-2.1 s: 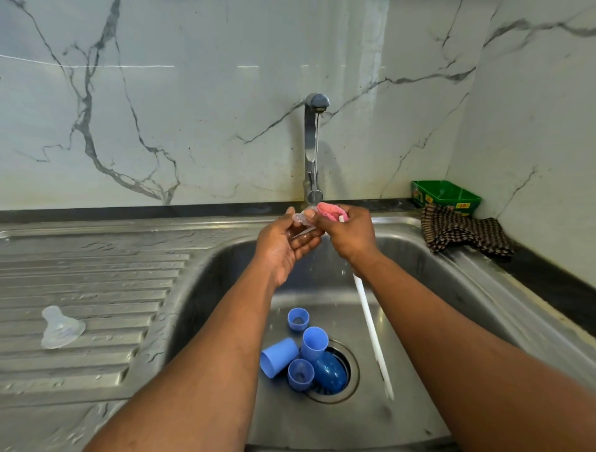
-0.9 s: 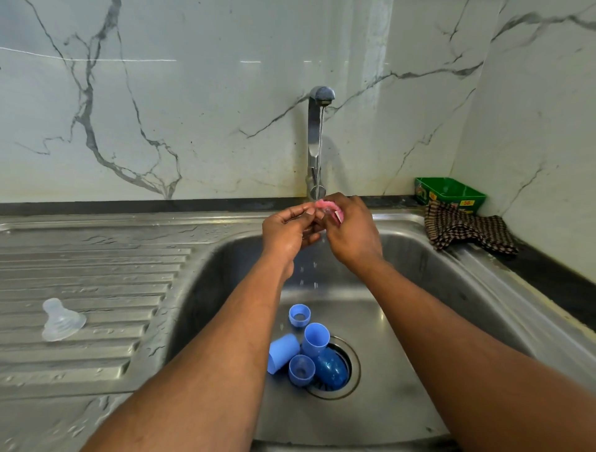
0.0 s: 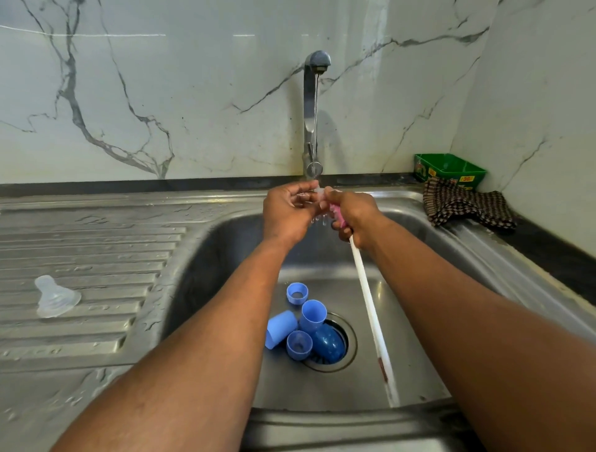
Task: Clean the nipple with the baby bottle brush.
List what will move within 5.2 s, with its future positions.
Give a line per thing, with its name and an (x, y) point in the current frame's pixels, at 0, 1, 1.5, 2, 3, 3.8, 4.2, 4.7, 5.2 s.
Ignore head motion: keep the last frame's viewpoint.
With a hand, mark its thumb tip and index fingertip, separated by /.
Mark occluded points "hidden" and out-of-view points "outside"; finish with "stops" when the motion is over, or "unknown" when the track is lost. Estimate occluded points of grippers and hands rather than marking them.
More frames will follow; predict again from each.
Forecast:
bottle brush with pink sponge head and white handle: (337, 214) (311, 188) (324, 187) (327, 182) (315, 191) (332, 195) (336, 202) (334, 185) (328, 197)
clear silicone bottle nipple: (315, 197) (301, 198) (305, 193) (313, 190) (292, 200) (301, 203) (310, 204) stops
left hand: (324, 205)/(314, 186) (298, 190)/(303, 182) (306, 194)/(309, 184) (306, 193)/(305, 188) (293, 198)/(291, 193) (295, 205)/(294, 196) (323, 213)/(303, 194) (322, 217)/(307, 205) (315, 211)/(307, 203)
right hand: (324, 192)/(325, 204) (300, 185)/(299, 181) (306, 181)/(311, 183) (330, 180)/(320, 181) (301, 189)/(305, 185) (327, 189)/(331, 197) (332, 195)/(339, 205) (328, 179)/(326, 180) (330, 186)/(333, 198)

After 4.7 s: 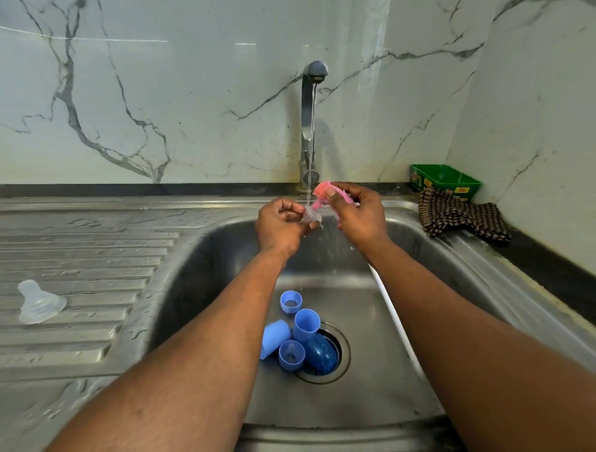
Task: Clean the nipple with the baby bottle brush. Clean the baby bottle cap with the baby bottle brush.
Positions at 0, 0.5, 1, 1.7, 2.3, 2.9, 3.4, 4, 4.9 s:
bottle brush with pink sponge head and white handle: (330, 193) (324, 205) (280, 199) (88, 281) (165, 242) (294, 267) (306, 265) (320, 291) (327, 247)
clear silicone bottle nipple: (310, 215) (308, 212) (295, 248) outside outside outside stops
clear silicone bottle nipple: hidden hidden hidden hidden hidden hidden hidden (286, 345) (314, 269)
left hand: (318, 224)/(302, 212) (310, 219)/(302, 210) (303, 241)/(298, 234) outside (79, 238)/(90, 224) (236, 425)/(212, 421) (331, 408)/(345, 399) (285, 339)/(285, 328) (320, 267)/(314, 274)
right hand: (324, 187)/(321, 188) (326, 194)/(328, 206) (277, 193)/(291, 200) (70, 288)/(88, 266) (136, 244)/(165, 234) (280, 276)/(292, 264) (293, 273)/(305, 261) (325, 302)/(315, 278) (328, 244)/(330, 234)

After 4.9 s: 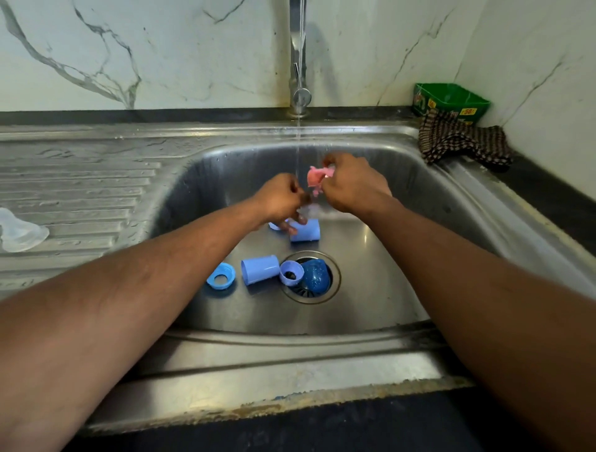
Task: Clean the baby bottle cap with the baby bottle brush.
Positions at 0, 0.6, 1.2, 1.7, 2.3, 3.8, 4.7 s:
bottle brush with pink sponge head and white handle: (319, 176) (309, 156) (322, 131) (327, 134) (337, 126) (306, 128) (325, 126)
clear silicone bottle nipple: (305, 199) (274, 142) (300, 141) (300, 135) (304, 126) (291, 133) (293, 133)
left hand: (312, 197)/(306, 204) (288, 149)/(284, 136) (308, 155)/(289, 130) (318, 142)/(295, 123) (307, 126)/(296, 117) (285, 124)/(293, 124) (292, 128)/(291, 123)
right hand: (320, 172)/(322, 163) (311, 153)/(305, 148) (330, 138)/(321, 120) (316, 136)/(316, 139) (311, 107)/(329, 130) (294, 140)/(297, 106) (308, 125)/(319, 123)

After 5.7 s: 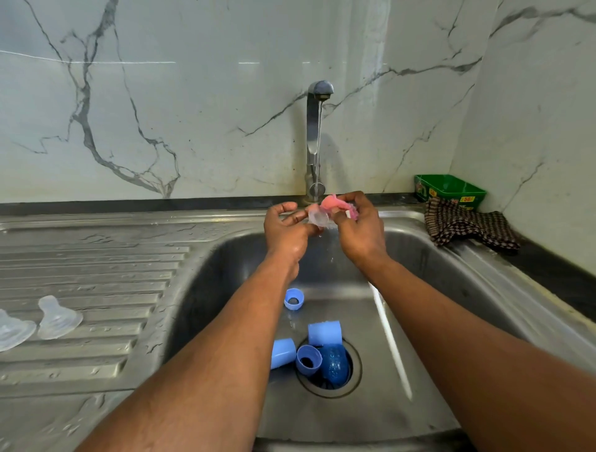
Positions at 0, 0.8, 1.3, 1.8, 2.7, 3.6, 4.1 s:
bottle brush with pink sponge head and white handle: (339, 206) (338, 212) (336, 212) (340, 208) (342, 210) (336, 211) (328, 215)
left hand: (325, 225)/(297, 209) (317, 222)/(313, 212) (324, 218)/(321, 211) (326, 218)/(328, 212) (312, 214)/(325, 219) (306, 223)/(316, 221) (319, 225)/(328, 221)
right hand: (334, 209)/(336, 203) (313, 213)/(331, 212) (320, 210)/(327, 204) (328, 208)/(328, 202) (315, 209)/(333, 209) (312, 216)/(332, 206) (327, 214)/(323, 205)

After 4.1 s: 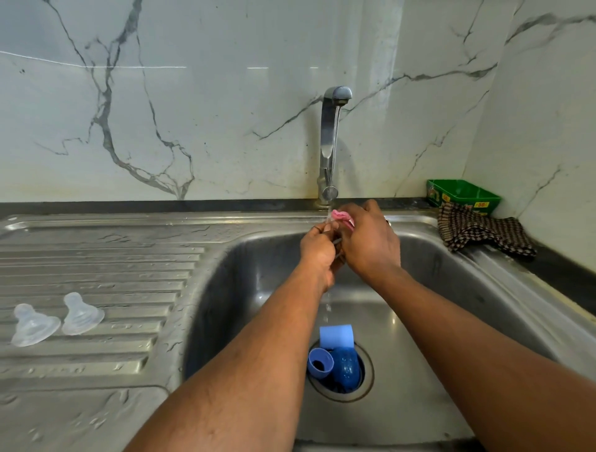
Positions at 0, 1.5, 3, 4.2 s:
bottle brush with pink sponge head and white handle: (342, 218) (361, 211) (349, 233) (193, 263)
clear silicone bottle nipple: (331, 222) (335, 221) (328, 222) (176, 288)
left hand: (332, 229)/(342, 224) (331, 228)/(341, 223) (327, 223)/(329, 226) (174, 296)/(166, 314)
right hand: (341, 217)/(337, 209) (336, 216)/(355, 208) (349, 213)/(341, 228) (150, 255)/(178, 266)

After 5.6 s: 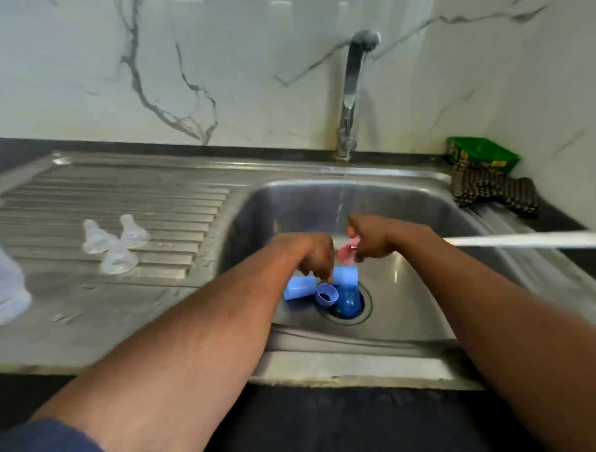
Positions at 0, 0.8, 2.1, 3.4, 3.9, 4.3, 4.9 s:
bottle brush with pink sponge head and white handle: (348, 250) (345, 256) (337, 142) (359, 152) (360, 163) (352, 171) (354, 153)
blue bottle screw ring cap: (326, 294) (332, 297) hidden (345, 169) (341, 167) (336, 171) (344, 171)
left hand: (326, 282)/(324, 279) (329, 305)/(326, 293) (339, 158)/(350, 154) (342, 169)/(349, 171) (337, 168)/(346, 168) (334, 173)/(342, 172) (344, 175)/(350, 173)
right hand: (356, 262)/(352, 238) (349, 267)/(359, 258) (337, 148)/(333, 135) (359, 152)/(351, 143) (357, 161)/(353, 161) (348, 168)/(347, 171) (357, 156)/(347, 148)

